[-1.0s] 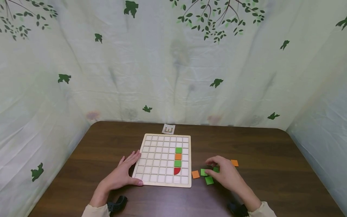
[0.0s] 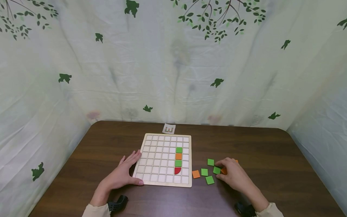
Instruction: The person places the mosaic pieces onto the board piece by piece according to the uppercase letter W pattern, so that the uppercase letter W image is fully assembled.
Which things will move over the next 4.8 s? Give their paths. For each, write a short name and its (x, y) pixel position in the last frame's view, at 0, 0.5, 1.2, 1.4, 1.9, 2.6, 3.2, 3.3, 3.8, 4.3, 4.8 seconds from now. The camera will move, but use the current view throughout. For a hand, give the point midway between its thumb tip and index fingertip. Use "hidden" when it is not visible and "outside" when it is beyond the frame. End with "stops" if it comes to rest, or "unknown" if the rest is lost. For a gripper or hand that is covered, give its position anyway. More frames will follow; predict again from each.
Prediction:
green square tile: (217, 171) (217, 171) (206, 168) (203, 169) (195, 168) (180, 170) (173, 170) stops
right hand: (210, 171) (210, 172) (200, 170) (197, 170) (189, 169) (175, 170) (167, 171) (167, 171) (165, 171) (166, 170) (177, 168)

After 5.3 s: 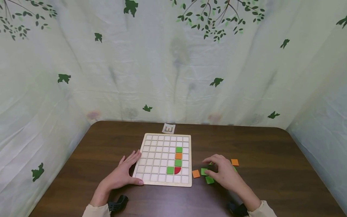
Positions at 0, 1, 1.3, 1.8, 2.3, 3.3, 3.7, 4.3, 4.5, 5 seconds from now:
orange square tile: (225, 171) (225, 171) (221, 170) (220, 170) (218, 168) (194, 168) (186, 168) (175, 170) (171, 170) (165, 170)
right hand: (198, 168) (219, 169) (216, 170) (215, 171) (213, 170) (189, 169) (181, 170) (170, 170) (167, 170) (162, 170)

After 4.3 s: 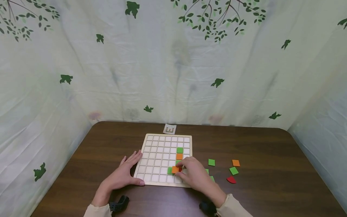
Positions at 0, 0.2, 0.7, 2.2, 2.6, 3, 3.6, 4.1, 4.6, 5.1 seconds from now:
orange square tile: (176, 170) (172, 170) (166, 171) stops
right hand: (171, 171) (168, 170) (163, 170) (164, 168) (177, 167) (193, 163) (207, 159) (207, 162) stops

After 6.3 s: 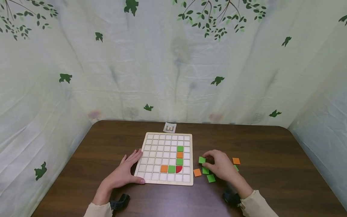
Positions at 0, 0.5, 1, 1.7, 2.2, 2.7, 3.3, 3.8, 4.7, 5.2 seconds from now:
green square tile: (202, 160) (192, 162) (182, 162) (174, 160) (169, 160) (166, 160) stops
right hand: (197, 161) (187, 163) (178, 163) (168, 161) (163, 161) (161, 161) (160, 161) (160, 161) (182, 162) (191, 169)

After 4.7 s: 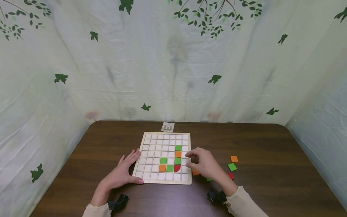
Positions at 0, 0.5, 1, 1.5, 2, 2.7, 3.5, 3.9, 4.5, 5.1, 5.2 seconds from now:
orange square tile: (195, 172) (195, 172) (195, 172) (195, 172) (195, 171) (192, 167) (183, 163) (177, 160) (170, 156) (166, 154) (166, 153)
right hand: (180, 161) (189, 168) (191, 170) (191, 173) (191, 173) (188, 167) (178, 163) (173, 160) (165, 156) (161, 154) (161, 154)

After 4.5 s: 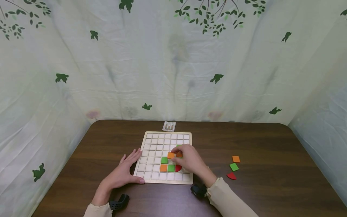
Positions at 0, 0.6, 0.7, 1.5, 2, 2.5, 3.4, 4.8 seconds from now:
right hand: (166, 156) (162, 154) (162, 153) (161, 153) (160, 153) (170, 154) (199, 167) (206, 178)

